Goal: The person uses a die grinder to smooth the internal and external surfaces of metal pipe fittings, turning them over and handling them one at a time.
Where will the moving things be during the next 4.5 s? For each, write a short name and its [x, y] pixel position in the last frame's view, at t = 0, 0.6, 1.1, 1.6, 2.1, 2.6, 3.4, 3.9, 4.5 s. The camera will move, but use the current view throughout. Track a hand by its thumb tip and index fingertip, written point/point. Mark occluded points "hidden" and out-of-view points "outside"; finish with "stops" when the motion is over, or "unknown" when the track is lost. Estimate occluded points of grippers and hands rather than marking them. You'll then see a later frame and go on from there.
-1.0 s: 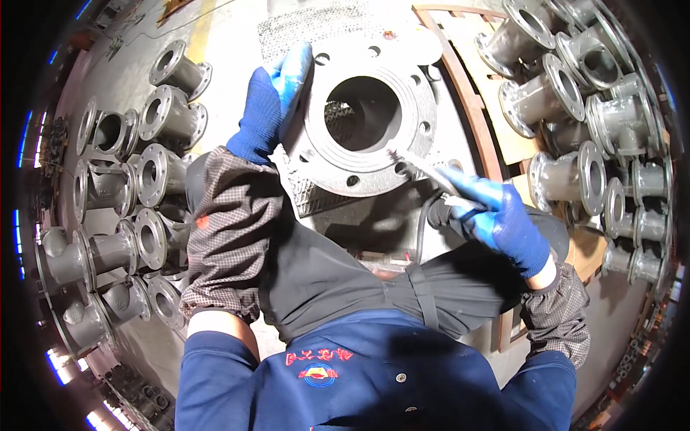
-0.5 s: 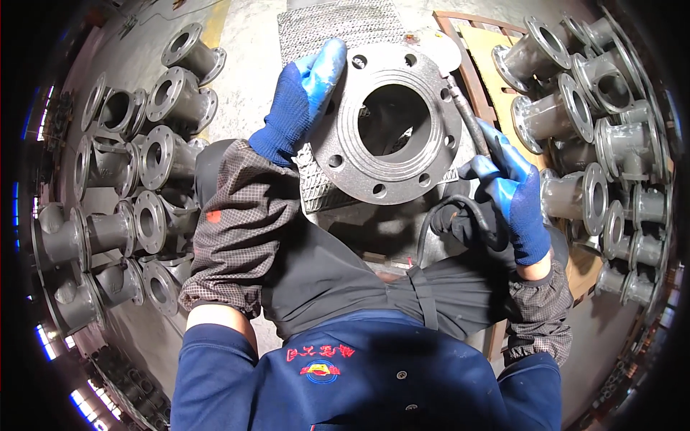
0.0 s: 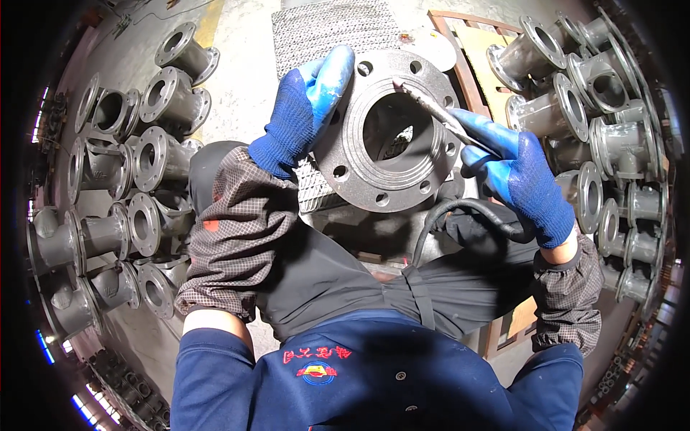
grey flanged metal pipe fitting: [392, 130] [399, 133] [399, 133] [398, 133] [402, 126] [405, 133] [415, 102] [415, 102] [371, 119]
pneumatic die grinder with black hose: [451, 122] [463, 114] [434, 139] [432, 149] [463, 103] [468, 101] [353, 93] [353, 88] [452, 117]
long flat metal chisel: [470, 142] [493, 135] [475, 163] [480, 167] [500, 123] [507, 118] [445, 129] [408, 138] [447, 120]
left hand: [348, 58]/[353, 75] [369, 53]/[384, 81] [358, 58]/[366, 64] [356, 59]/[364, 60] [362, 58]/[367, 68] [371, 64]/[376, 78] [367, 90]/[384, 52] [364, 69]/[386, 52] [306, 92]/[305, 68]
right hand: [470, 152]/[461, 119] [491, 143]/[475, 112] [466, 172]/[449, 135] [469, 173]/[448, 147] [495, 133]/[478, 102] [509, 125]/[484, 98] [398, 97]/[351, 149] [378, 126]/[396, 122] [457, 125]/[460, 134]

